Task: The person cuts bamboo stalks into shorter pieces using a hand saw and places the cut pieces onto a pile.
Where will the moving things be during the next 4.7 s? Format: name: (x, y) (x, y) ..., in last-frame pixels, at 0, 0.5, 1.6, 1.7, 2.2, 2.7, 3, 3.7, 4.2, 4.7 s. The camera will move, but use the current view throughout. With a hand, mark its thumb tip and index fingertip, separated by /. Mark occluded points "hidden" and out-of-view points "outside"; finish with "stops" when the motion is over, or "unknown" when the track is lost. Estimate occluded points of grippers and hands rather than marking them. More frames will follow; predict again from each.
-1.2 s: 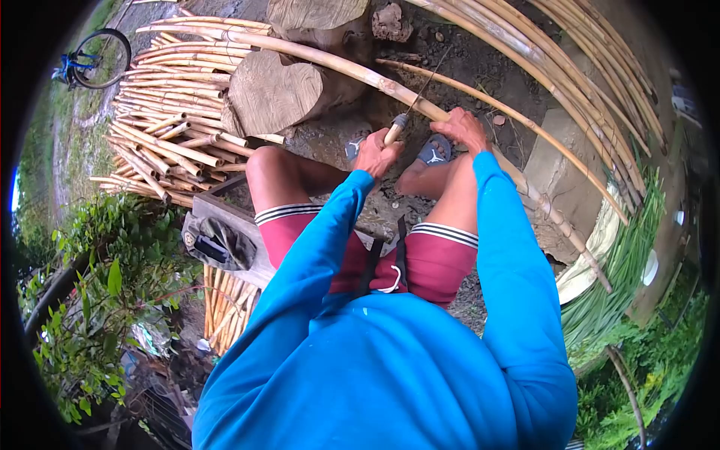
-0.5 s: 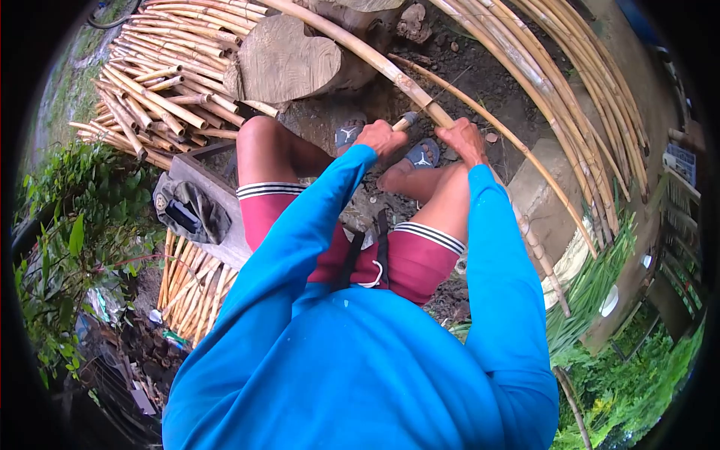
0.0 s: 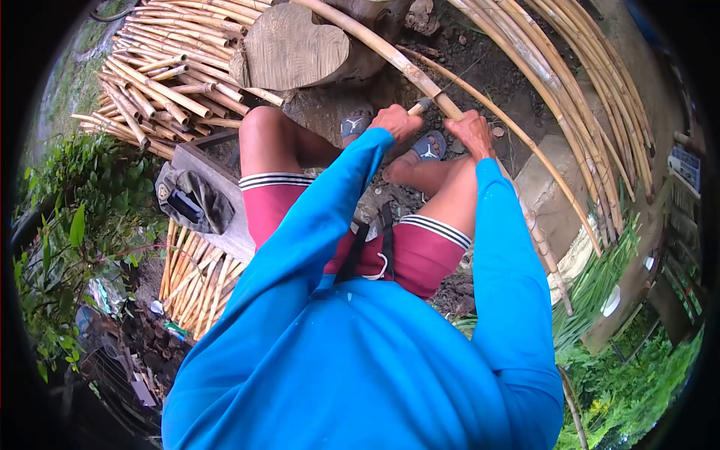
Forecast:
hand saw with wooden handle: (432, 99) (433, 99) (398, 129) (398, 130) (419, 111) (397, 132) (394, 142) (330, 130) (355, 122) (368, 118)
left hand: (409, 128)/(395, 133) (410, 127)/(403, 129) (377, 167)/(366, 166) (378, 165)/(368, 165) (394, 144)/(387, 142) (375, 174)/(363, 176) (376, 182)/(359, 184) (337, 172)/(325, 184) (349, 171)/(339, 174) (360, 164)/(348, 169)
right hand: (450, 122)/(460, 121) (450, 123)/(459, 122) (449, 125)/(458, 124) (450, 124)/(460, 123) (450, 124)/(459, 122) (450, 123)/(460, 123) (451, 122)/(461, 121) (450, 119)/(467, 123) (451, 115)/(468, 109) (446, 117)/(453, 115)

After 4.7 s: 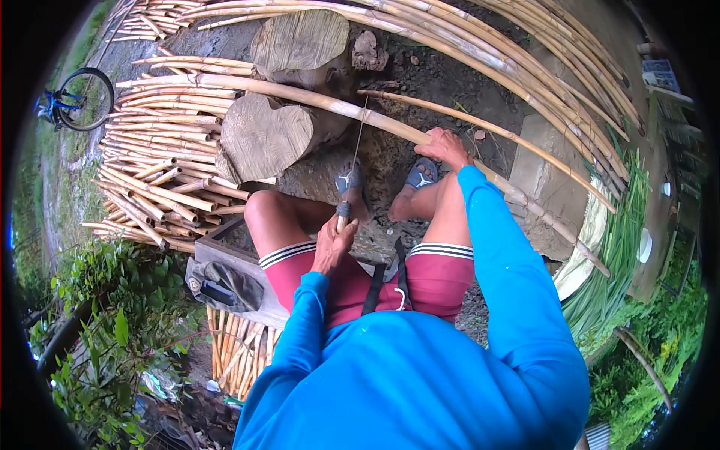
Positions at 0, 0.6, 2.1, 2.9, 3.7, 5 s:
hand saw with wooden handle: (350, 180) (348, 177) (370, 173) (370, 162) (387, 132) (395, 123)
left hand: (356, 223)/(348, 230) (354, 221)/(345, 224) (365, 209)/(359, 214) (368, 206)/(356, 207) (377, 170)/(370, 175) (389, 156)/(379, 164)

